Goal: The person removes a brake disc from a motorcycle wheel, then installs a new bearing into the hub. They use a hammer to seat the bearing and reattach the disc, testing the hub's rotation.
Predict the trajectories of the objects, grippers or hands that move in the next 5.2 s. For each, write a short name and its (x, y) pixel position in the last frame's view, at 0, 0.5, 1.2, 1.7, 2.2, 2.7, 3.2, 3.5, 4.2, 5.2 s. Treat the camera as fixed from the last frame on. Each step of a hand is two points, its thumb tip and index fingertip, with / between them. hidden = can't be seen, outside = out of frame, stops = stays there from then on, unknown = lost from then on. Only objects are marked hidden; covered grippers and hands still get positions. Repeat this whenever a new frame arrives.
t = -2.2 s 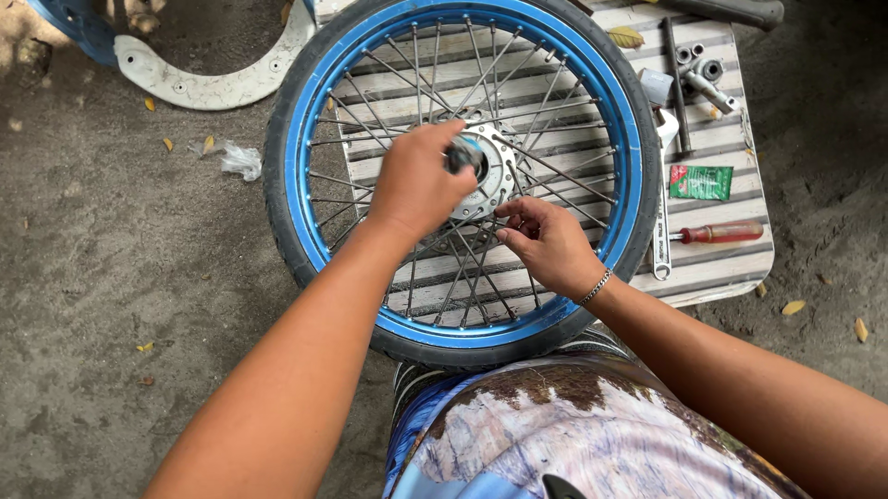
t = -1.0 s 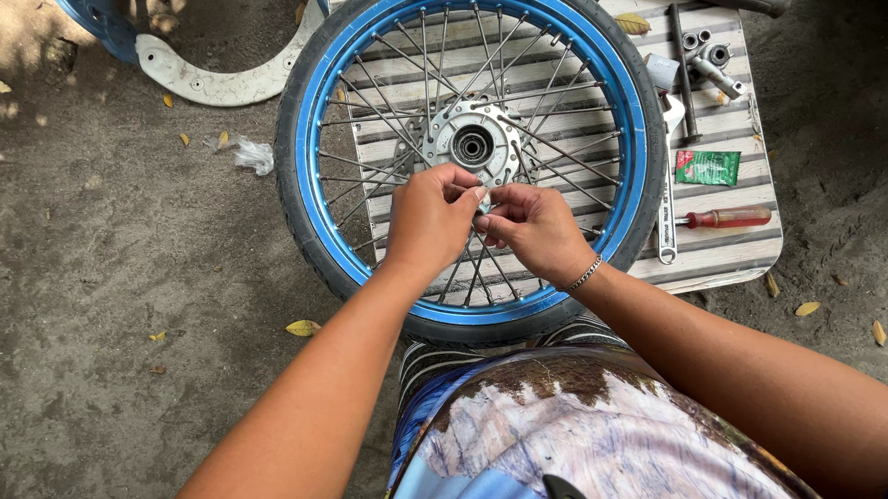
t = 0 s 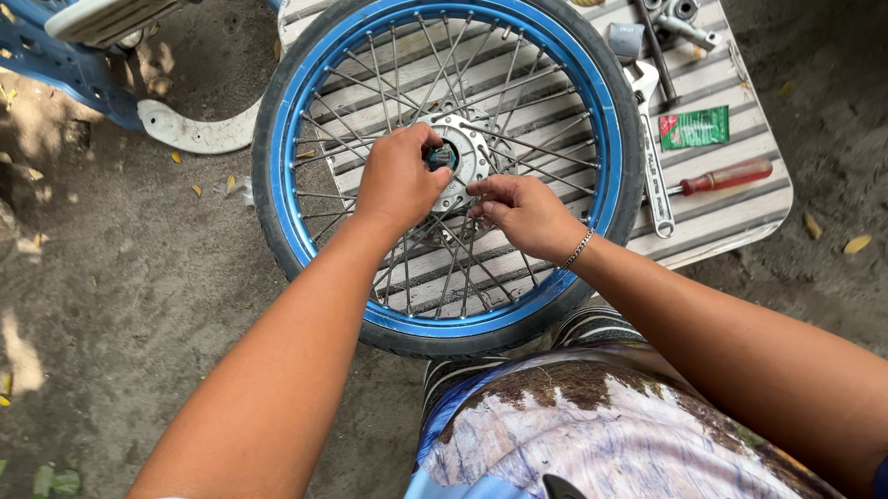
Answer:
blue-rimmed motorcycle wheel: (447, 166) (447, 166) (447, 166) (447, 166) (447, 166) (447, 166) (447, 166) (447, 166) (438, 170) (471, 153)
small bearing in plastic wrapper: (440, 157) (443, 159) (431, 157) (441, 156) (446, 157) (445, 155) (469, 171) (475, 185) (477, 177) (620, 184)
left hand: (448, 172)/(437, 147) (443, 176)/(437, 148) (442, 178)/(427, 151) (442, 166)/(434, 145) (444, 163)/(437, 147) (443, 161)/(436, 145) (461, 173)/(457, 165) (465, 199)/(462, 172) (431, 349)/(405, 253) (464, 329)/(481, 288)
right hand: (482, 205)/(463, 191) (480, 217)/(468, 201) (477, 219)/(467, 203) (479, 217)/(469, 202) (479, 216)/(471, 201) (482, 216)/(473, 201) (495, 173)/(477, 168) (490, 182)/(477, 171) (475, 195)/(476, 165) (615, 208)/(609, 160)

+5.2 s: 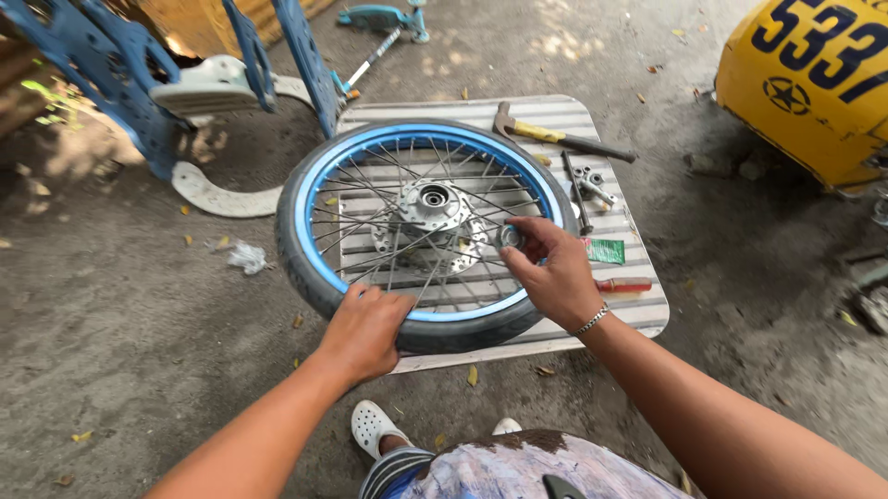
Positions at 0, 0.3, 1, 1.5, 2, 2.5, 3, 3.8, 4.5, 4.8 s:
blue-rimmed motorcycle wheel: (430, 222) (471, 170) (366, 136) (406, 250) (423, 250) (419, 254) (425, 258) stops
small bearing in plastic wrapper: (511, 237) (668, 151) (545, 201) (476, 202) (440, 232) (418, 232) (420, 234) stops
left hand: (386, 338)/(408, 309) (483, 254)/(493, 182) (265, 7)/(259, 9) (273, 274)/(282, 292) (315, 312)/(327, 341) (317, 316)/(324, 346) (323, 319)/(328, 348) (422, 231)/(413, 227) stops
right hand: (505, 249)/(507, 223) (675, 163)/(658, 144) (535, 212)/(539, 187) (475, 211)/(476, 187) (444, 232)/(448, 225) (422, 230)/(424, 226) (427, 228)/(421, 221) (430, 231)/(432, 227) stops

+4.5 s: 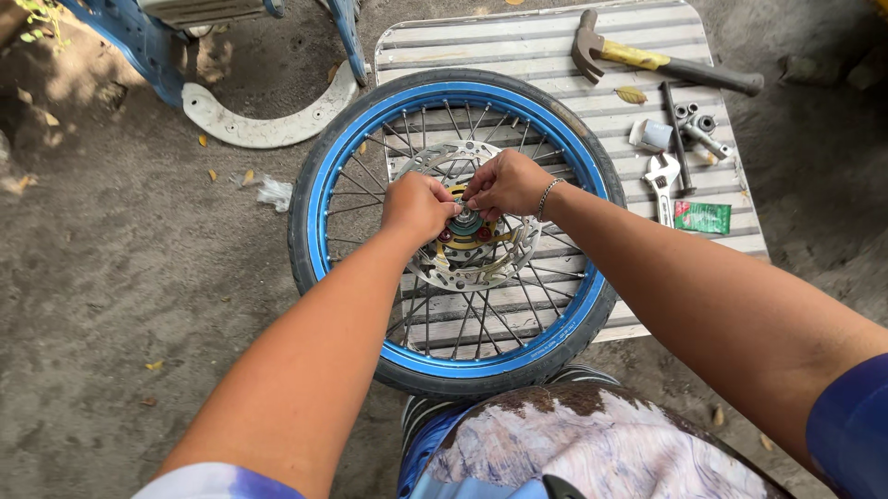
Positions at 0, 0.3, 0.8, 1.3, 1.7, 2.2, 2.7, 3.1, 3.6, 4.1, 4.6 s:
blue-rimmed motorcycle wheel: (459, 226) (459, 226) (459, 226) (459, 226) (459, 226) (467, 238) (461, 221) (497, 179) (521, 23) (381, 20) (351, 135)
small bearing in plastic wrapper: (463, 211) (465, 209) (464, 209) (462, 210) (481, 189) (521, 226) (531, 251) (762, 155) (804, 198) (642, 227) (591, 228)
left hand: (458, 210)/(449, 206) (459, 210)/(451, 205) (458, 210)/(447, 207) (454, 205)/(446, 206) (367, 249)/(351, 229) (407, 419)/(408, 348) (394, 372)/(436, 340) (481, 404)/(516, 298) outside outside (211, 135)/(162, 135)
right hand: (471, 205)/(469, 203) (471, 204)/(468, 201) (471, 201)/(473, 196) (471, 221)/(457, 197) (477, 201)/(470, 182) (525, 226)/(516, 216) (540, 249)/(527, 237) (788, 162)/(772, 141) (825, 204)/(801, 172) (654, 232)/(636, 211) (603, 226)/(587, 220)

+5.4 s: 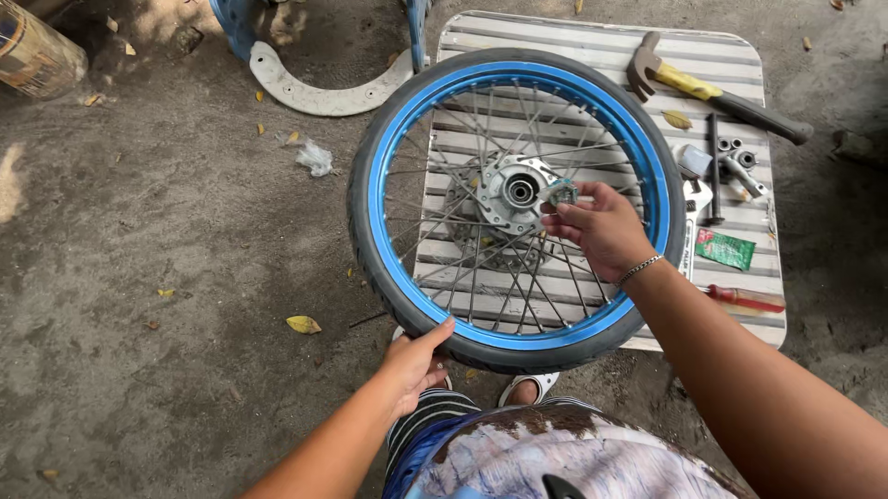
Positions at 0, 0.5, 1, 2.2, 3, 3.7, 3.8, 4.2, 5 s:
small bearing in plastic wrapper: (561, 195) (541, 232) (542, 231) (529, 227) (529, 222) (515, 195) (511, 195) (500, 190) (493, 189)
left hand: (450, 322)/(446, 329) (498, 253)/(482, 264) (535, 213)/(540, 218) (527, 242)/(530, 212) (538, 224)/(525, 217) (529, 197)/(522, 189) (521, 199)/(516, 190) (512, 195)/(508, 186) (507, 195)/(506, 182)
right hand: (563, 205)/(564, 190) (551, 231)/(550, 230) (566, 225)/(552, 228) (539, 243)/(533, 224) (536, 237)/(531, 220) (536, 236)/(537, 198) (537, 235)/(538, 195) (538, 236)/(534, 200) (536, 230)/(530, 199)

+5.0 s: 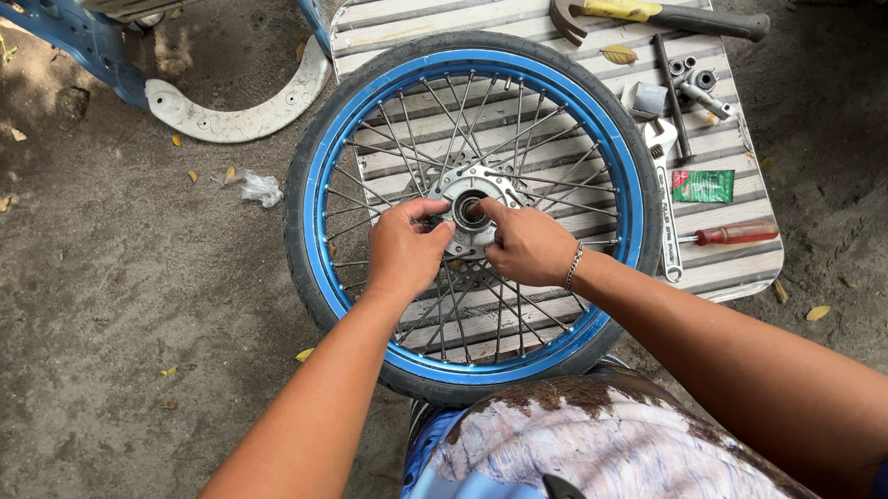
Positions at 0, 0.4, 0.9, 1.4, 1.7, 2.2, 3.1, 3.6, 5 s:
right hand: (496, 248)/(479, 211) (498, 250)/(479, 209) (500, 256)/(480, 211) (501, 256)/(479, 211) (496, 262)/(478, 213) (512, 257)/(483, 215) (492, 254)/(483, 215) (496, 264)/(479, 216) (513, 252)/(485, 212)

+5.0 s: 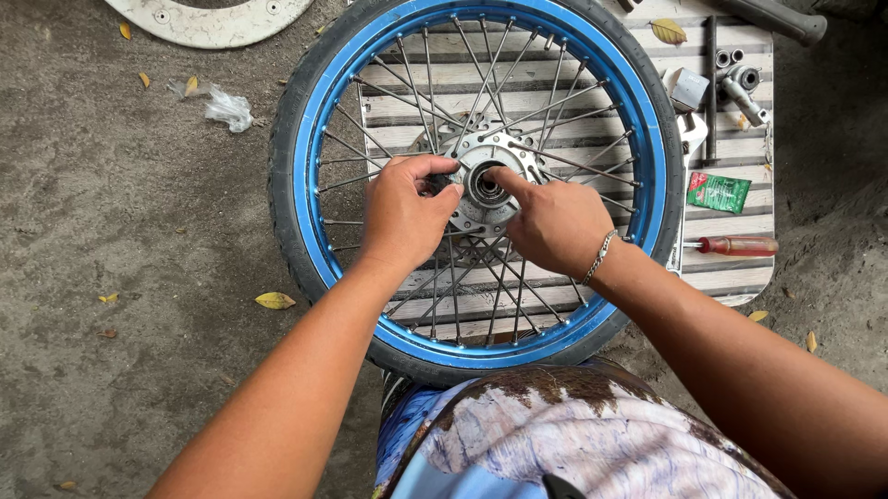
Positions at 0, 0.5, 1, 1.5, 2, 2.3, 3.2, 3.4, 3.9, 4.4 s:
right hand: (518, 225)/(493, 177) (520, 214)/(481, 173) (524, 229)/(485, 186) (515, 231)/(495, 183) (513, 231)/(494, 179) (513, 231)/(492, 181) (507, 228)/(497, 184) (504, 227)/(495, 184) (498, 229)/(485, 189) (505, 219)/(481, 186)

